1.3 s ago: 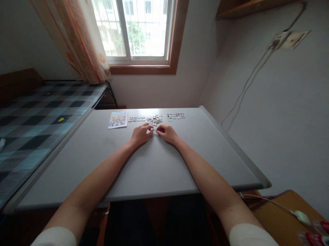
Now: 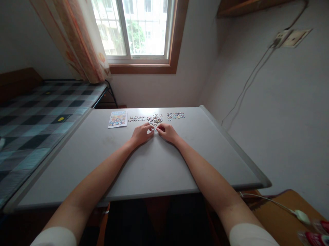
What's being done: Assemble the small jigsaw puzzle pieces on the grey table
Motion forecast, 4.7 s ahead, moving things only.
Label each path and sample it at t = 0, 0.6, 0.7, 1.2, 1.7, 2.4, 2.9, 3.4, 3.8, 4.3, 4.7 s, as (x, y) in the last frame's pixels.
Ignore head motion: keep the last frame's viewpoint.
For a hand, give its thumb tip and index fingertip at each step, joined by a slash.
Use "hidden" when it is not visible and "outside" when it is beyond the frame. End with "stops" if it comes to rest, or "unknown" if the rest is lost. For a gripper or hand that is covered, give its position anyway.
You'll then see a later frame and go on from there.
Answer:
small light blue jigsaw piece: (155, 128) (155, 128) (155, 128) (155, 128) (156, 128) (162, 122) (183, 119) (179, 122) (176, 121) stops
right hand: (157, 129)/(157, 131) (157, 130)/(158, 131) (157, 129)/(158, 131) (156, 129)/(158, 132) (157, 129)/(156, 129) (163, 123)/(163, 124) (183, 118)/(183, 117) (181, 123)/(179, 122) (175, 125)/(173, 122) stops

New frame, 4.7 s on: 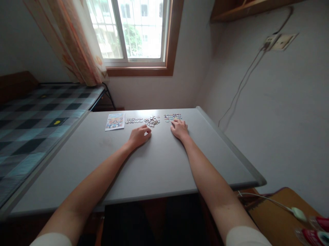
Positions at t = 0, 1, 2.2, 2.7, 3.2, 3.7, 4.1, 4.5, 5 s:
right hand: (172, 126)/(171, 122) (170, 126)/(170, 121) (153, 135)/(152, 128) (154, 134)/(153, 129) (155, 132)/(155, 129) (154, 133)/(156, 132) (156, 133)/(156, 131) (155, 130)/(155, 129) (155, 130)/(155, 130)

